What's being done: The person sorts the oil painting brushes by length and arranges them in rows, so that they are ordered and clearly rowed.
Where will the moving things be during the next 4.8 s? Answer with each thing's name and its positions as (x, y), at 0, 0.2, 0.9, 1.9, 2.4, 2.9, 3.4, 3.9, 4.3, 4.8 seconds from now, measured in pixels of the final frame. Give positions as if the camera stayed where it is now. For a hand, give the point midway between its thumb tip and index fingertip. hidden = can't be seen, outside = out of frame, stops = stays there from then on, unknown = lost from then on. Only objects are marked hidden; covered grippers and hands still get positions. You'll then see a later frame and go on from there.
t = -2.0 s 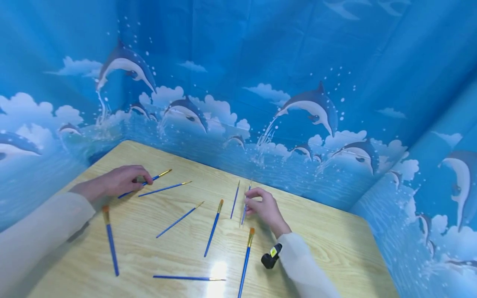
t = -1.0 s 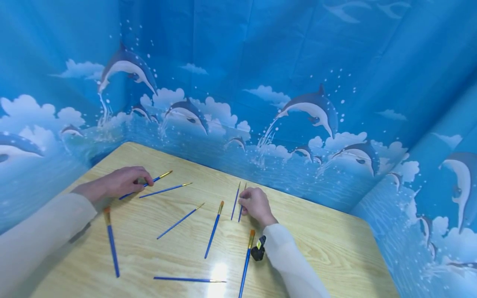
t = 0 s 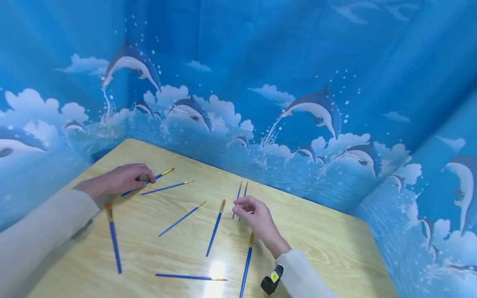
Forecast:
thin blue paintbrush: (192, 277) (192, 277) (190, 277) (203, 278) (200, 271) (223, 251) (246, 226) (257, 223) (265, 225) (269, 217)
right hand: (233, 206) (221, 224) (195, 272) (201, 277) (204, 268) (223, 240) (247, 217) (260, 213) (265, 203) (270, 205)

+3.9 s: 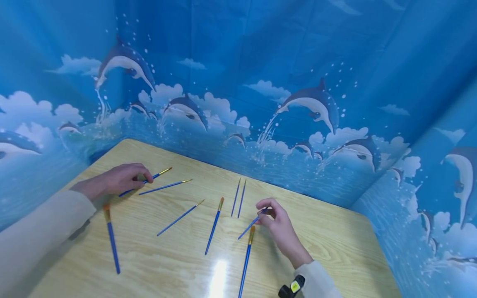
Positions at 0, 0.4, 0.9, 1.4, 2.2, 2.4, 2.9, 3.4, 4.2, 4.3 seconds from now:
thin blue paintbrush: (256, 220) (264, 222) (268, 214) (262, 204) (258, 199) (253, 202) (248, 200) stops
right hand: (258, 211) (263, 200) (268, 203) (268, 196) (257, 188) (252, 192) (245, 193) stops

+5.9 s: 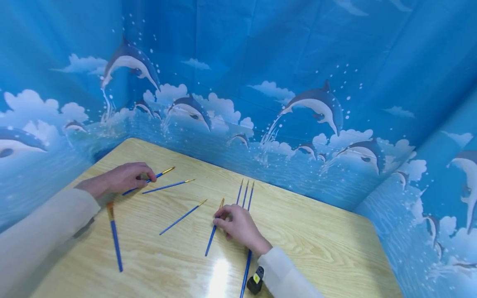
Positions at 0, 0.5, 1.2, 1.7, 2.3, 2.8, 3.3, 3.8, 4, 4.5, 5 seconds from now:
blue paintbrush with orange bristles: (215, 228) (220, 233) (221, 234) (223, 234) (222, 234) (226, 230) (231, 241) (225, 253) stops
right hand: (213, 220) (213, 227) (214, 229) (215, 231) (214, 232) (220, 219) (226, 231) (220, 245) (219, 244) (217, 250) (220, 247)

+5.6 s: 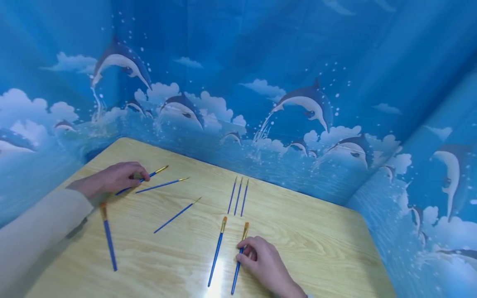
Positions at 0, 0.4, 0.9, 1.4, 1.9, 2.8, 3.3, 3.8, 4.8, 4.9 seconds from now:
wide flat blue paintbrush: (239, 258) (232, 256) (226, 255) stops
blue paintbrush with orange bristles: (142, 180) (142, 180) (142, 180) (143, 180) (144, 177) (143, 177) (143, 174) (153, 176) (199, 241) (202, 246)
left hand: (144, 183) (144, 183) (143, 183) (144, 183) (143, 181) (146, 178) (147, 177) (159, 176) (207, 239) (209, 244)
right hand: (235, 253) (227, 252) (222, 252) stops

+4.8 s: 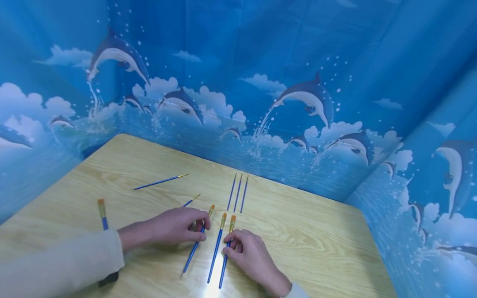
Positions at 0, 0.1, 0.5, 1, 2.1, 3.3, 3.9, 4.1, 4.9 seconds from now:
blue paintbrush with orange bristles: (199, 238) (201, 243) (206, 245) stops
thin blue paintbrush with gold ferrule: (186, 204) (186, 204) (186, 204) (186, 204) (186, 204) (180, 209) stops
left hand: (206, 236) (209, 242) (212, 245) (213, 246) (214, 240) (184, 209) (182, 211) stops

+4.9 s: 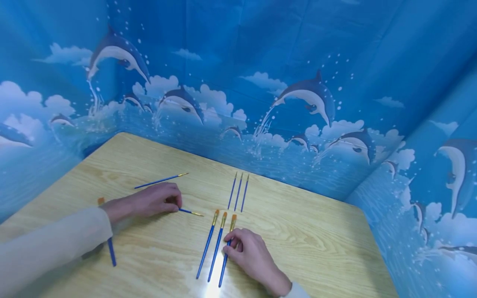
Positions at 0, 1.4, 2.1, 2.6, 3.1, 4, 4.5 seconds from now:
thin blue paintbrush with gold ferrule: (177, 209) (189, 188) (206, 178) (217, 184) (225, 186) stops
left hand: (178, 210) (193, 189) (211, 176) (223, 179) (229, 184) (229, 190) (230, 189)

